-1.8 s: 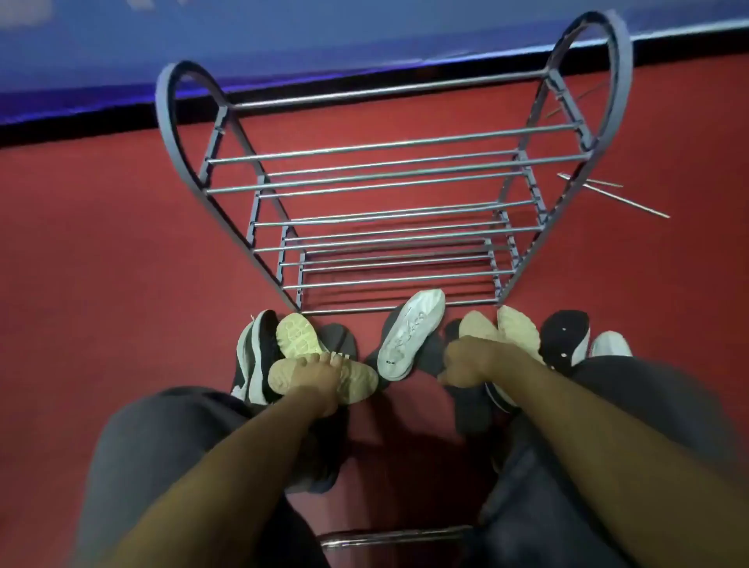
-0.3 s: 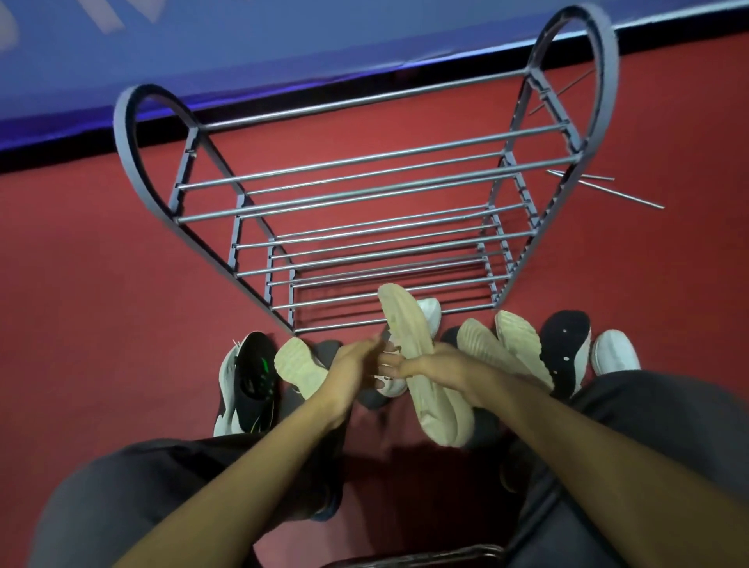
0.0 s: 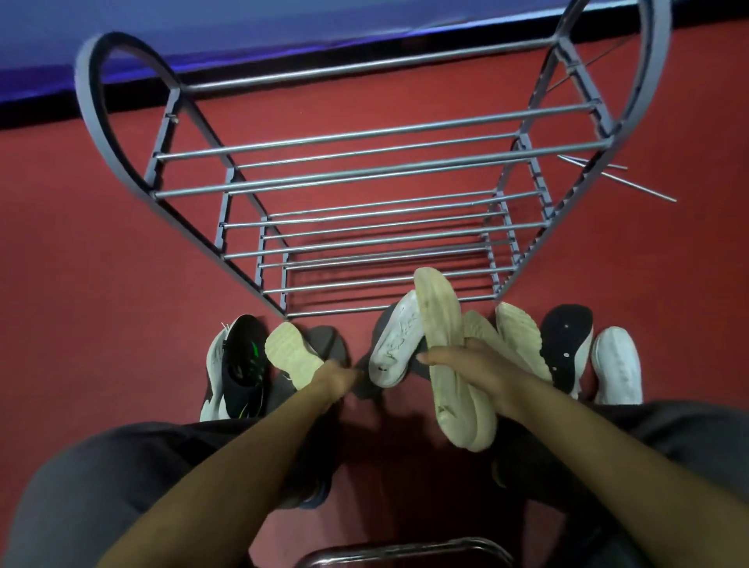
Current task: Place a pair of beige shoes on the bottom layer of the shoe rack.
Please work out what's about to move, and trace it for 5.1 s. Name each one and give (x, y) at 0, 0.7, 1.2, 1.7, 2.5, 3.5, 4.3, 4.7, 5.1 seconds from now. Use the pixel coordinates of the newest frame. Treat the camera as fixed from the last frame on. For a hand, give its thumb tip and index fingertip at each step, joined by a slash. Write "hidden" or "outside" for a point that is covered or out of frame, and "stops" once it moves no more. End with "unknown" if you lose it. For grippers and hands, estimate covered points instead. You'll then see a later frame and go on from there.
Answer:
beige sneaker with lime accent: (452, 358) (404, 331) (382, 337) (405, 351) (396, 362) (380, 358) (413, 343) (383, 343) (390, 359)
beige sneaker with lime accent: (488, 337) (488, 337) (488, 337) (488, 337) (488, 337) (488, 337) (488, 337) (483, 353) (450, 381)
beige sneaker with grey trim: (295, 355) (297, 354) (295, 351) (328, 343) (350, 370) (350, 370) hidden hidden hidden
black shoe with orange marks: (324, 347) (324, 347) (324, 347) (324, 347) (296, 372) (323, 362) (342, 352) stops
left hand: (362, 374)/(354, 385) (290, 357)/(279, 364) (322, 365)/(309, 375) (310, 387)/(311, 370) (293, 404)/(262, 395) (311, 355)/(332, 363) (403, 344)/(421, 359) (374, 349)/(382, 356) (380, 360)/(385, 370)
right hand: (418, 357)/(422, 360) (384, 332)/(386, 344) (391, 338)/(380, 346) (397, 335)/(390, 346) (410, 363)/(405, 369) (386, 366)/(386, 364) (417, 350)/(411, 352) (493, 401)/(515, 368) (457, 403)/(476, 383)

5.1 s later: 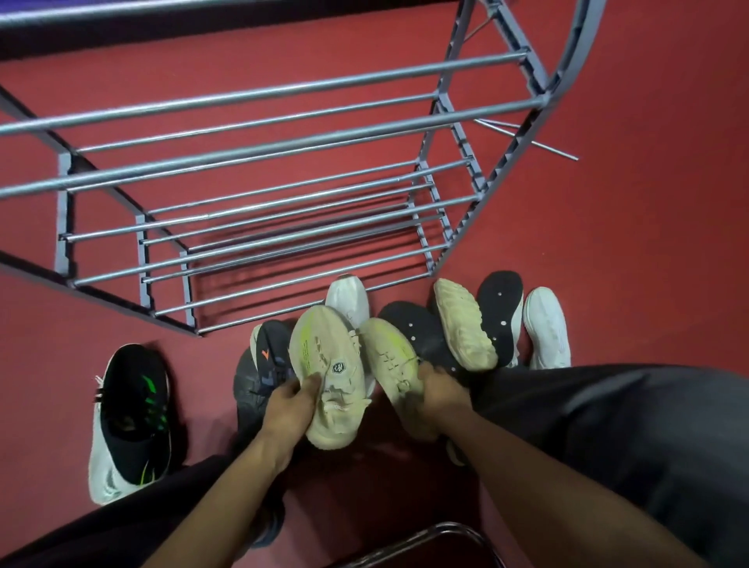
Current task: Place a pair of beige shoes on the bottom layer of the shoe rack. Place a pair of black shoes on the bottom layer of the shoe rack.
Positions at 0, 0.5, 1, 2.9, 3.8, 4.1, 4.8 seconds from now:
beige sneaker with lime accent: (329, 375) (318, 381) (292, 411) (200, 261) (205, 282) stops
beige sneaker with lime accent: (398, 375) (393, 383) (410, 392) (243, 257) (248, 271) stops
black shoe with orange marks: (272, 363) (272, 363) (272, 363) (272, 363) (272, 363) (272, 363) (296, 392)
left hand: (317, 373)/(325, 382) (307, 379)/(317, 390) (271, 400)/(296, 405) (208, 315)/(209, 318) (301, 547)/(288, 532) (309, 525)/(284, 511) (327, 420)/(311, 425)
right hand: (408, 398)/(424, 371) (403, 397)/(414, 395) (421, 363)/(438, 374) (268, 309)/(262, 292) (375, 472)/(398, 454) (367, 445)/(382, 419) (350, 395)/(377, 376)

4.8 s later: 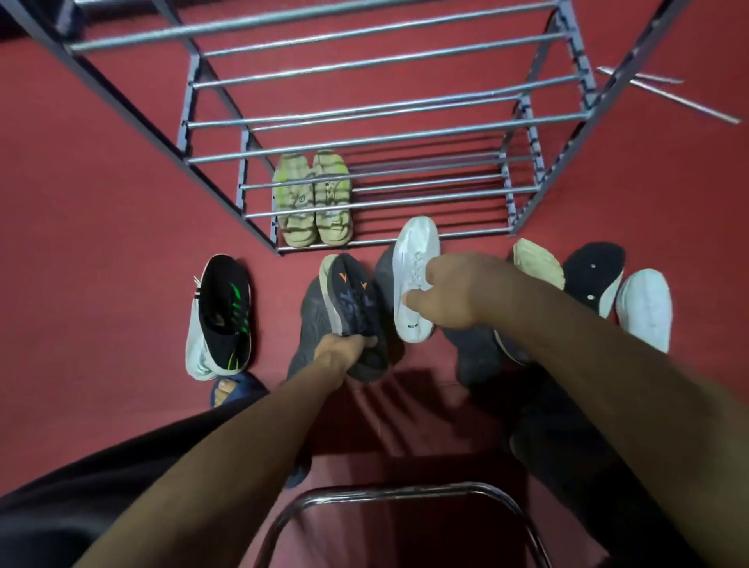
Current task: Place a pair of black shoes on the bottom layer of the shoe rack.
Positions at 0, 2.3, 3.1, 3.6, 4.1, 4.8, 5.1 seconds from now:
black shoe with orange marks: (355, 316) (457, 282) (465, 250) (456, 261) (447, 281) (529, 214) (556, 234)
black sneaker with red tabs: (311, 328) (271, 322) (278, 329) stops
black and green sneaker: (225, 314) (225, 314) (225, 314) (225, 310) (249, 312) (256, 315) (256, 315)
black shoe with white pattern: hidden hidden (437, 304) (437, 304) (437, 304) (437, 304) (451, 309)
left hand: (380, 344)/(363, 348) (297, 342)/(292, 333) (329, 356)/(335, 367) (220, 338)/(201, 349) (246, 332)/(229, 336) (412, 305)/(406, 298) (489, 367)/(507, 320)
right hand: (406, 296)/(436, 294) (473, 260)/(486, 258) (467, 236)/(457, 240) (470, 241)/(478, 239) (489, 266)/(491, 262) (524, 196)/(524, 210) (566, 205)/(578, 237)

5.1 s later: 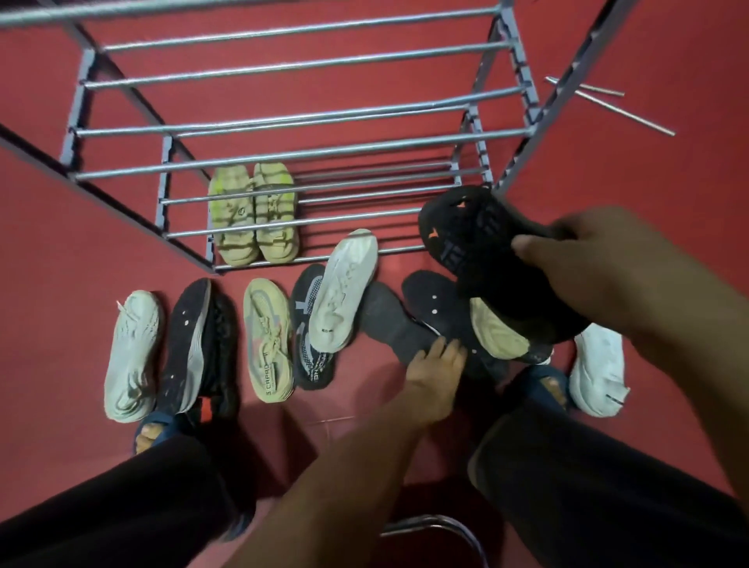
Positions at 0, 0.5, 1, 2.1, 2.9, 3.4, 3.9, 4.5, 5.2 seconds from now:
black shoe with orange marks: (501, 263) (490, 248) (470, 260) (555, 227) (532, 240) (534, 227) (598, 227) (635, 240) (622, 249)
black shoe with orange marks: hidden hidden hidden (501, 337) (501, 337) (501, 337) (501, 337) (507, 281) (470, 299)
black sneaker with red tabs: (434, 366) (434, 366) (434, 366) (434, 366) (438, 345) (354, 326) (362, 338) stops
black and green sneaker: (445, 314) (445, 314) (445, 314) (398, 325) (394, 319) stops
black shoe with white pattern: (404, 331) (353, 352) (353, 345) (334, 380) stops
left hand: (445, 392)/(461, 341) (322, 411)/(299, 382) (345, 384)/(311, 376) (396, 395)/(389, 386) (471, 407)/(442, 390) (374, 408)/(361, 389) (463, 368)/(444, 352) (483, 350)/(460, 338) (463, 332)/(435, 312)
right hand: (507, 237)/(522, 271) (505, 222)/(515, 244) (487, 243)/(494, 273) (561, 202)/(567, 246) (541, 212)/(545, 258) (547, 206)/(550, 248) (617, 207)/(610, 246) (658, 219)/(642, 247) (646, 233)/(633, 265)

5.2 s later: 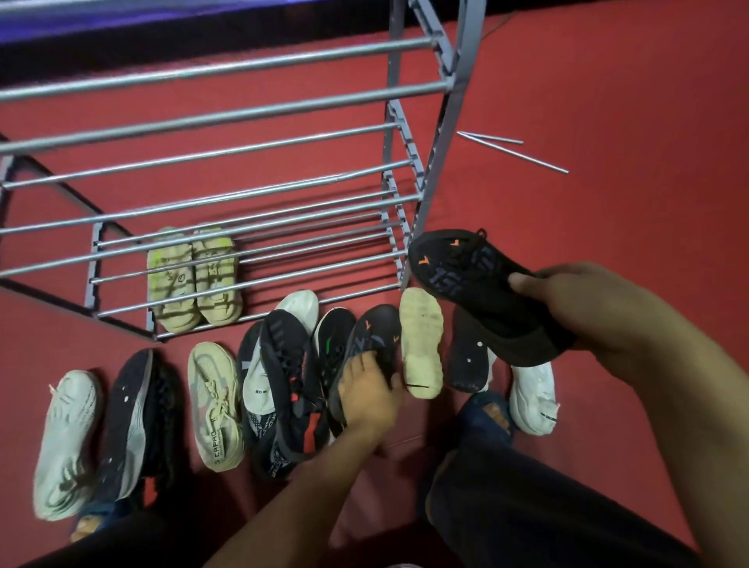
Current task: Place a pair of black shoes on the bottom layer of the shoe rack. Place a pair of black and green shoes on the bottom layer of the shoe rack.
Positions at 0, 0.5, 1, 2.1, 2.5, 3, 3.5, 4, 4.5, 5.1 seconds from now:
black shoe with orange marks: (489, 296) (446, 312) (287, 369) (311, 239) (306, 243) (307, 253) (294, 257) stops
black shoe with orange marks: (369, 355) (354, 400) (199, 390) (248, 268) (249, 264) (253, 267) (251, 267) (240, 267) stops
black sneaker with red tabs: (294, 384) (294, 384) (294, 384) (294, 384) (294, 384) (294, 384) (294, 384) (294, 384) (294, 384) (259, 348)
left hand: (396, 374)/(371, 357) (350, 398)/(339, 398) (204, 391)/(212, 399) (259, 280)/(247, 282) (265, 279)/(250, 278) (283, 298)/(256, 291) (282, 302)/(253, 296) (254, 311)/(245, 304) (290, 375)/(273, 387) (180, 383)/(169, 373)
right hand: (502, 282)/(501, 309) (445, 290)/(460, 318) (308, 374)/(309, 383) (322, 269)/(339, 269) (298, 278)/(310, 270) (310, 297)/(312, 283) (300, 301)/(297, 285) (316, 315)/(319, 294) (310, 402)/(339, 408) (289, 377)/(295, 369)

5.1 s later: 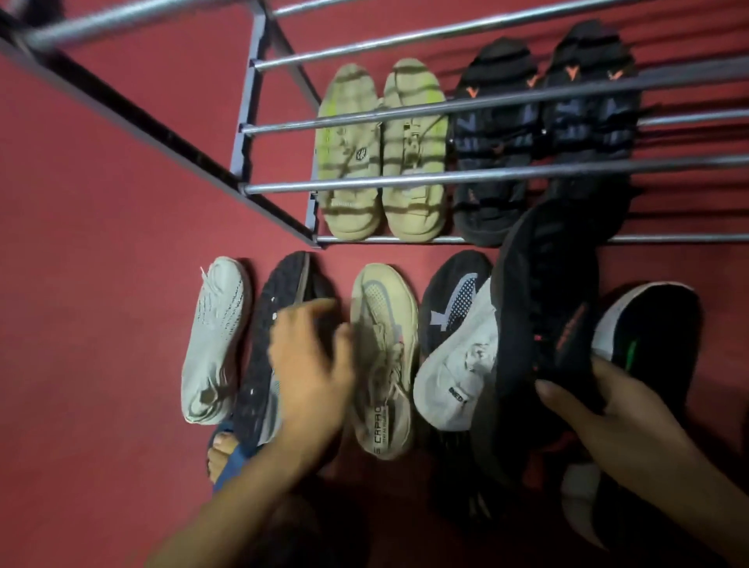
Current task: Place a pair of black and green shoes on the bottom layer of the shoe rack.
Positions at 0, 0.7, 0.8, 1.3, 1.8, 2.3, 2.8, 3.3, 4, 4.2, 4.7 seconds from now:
black sneaker with red tabs: (542, 340) (534, 343) (531, 345) (534, 347) (536, 367) stops
black and green sneaker: (272, 345) (246, 400) (308, 403) (386, 382) (387, 380) (389, 385) outside hidden hidden hidden hidden
black and green sneaker: (638, 392) (638, 392) (638, 392) (638, 392) (624, 414) (626, 402) hidden hidden hidden hidden outside
left hand: (347, 329)/(334, 309) (226, 418)/(270, 399) (260, 398)/(309, 434) (335, 379)/(342, 395) (400, 412)/(368, 421) (382, 418)/(375, 404) (238, 526)/(246, 523) unknown
right hand: (546, 390)/(538, 364) (542, 393)/(533, 356) (542, 392)/(533, 356) (563, 400)/(553, 357) (609, 437)/(624, 432) (604, 438)/(610, 418) unknown

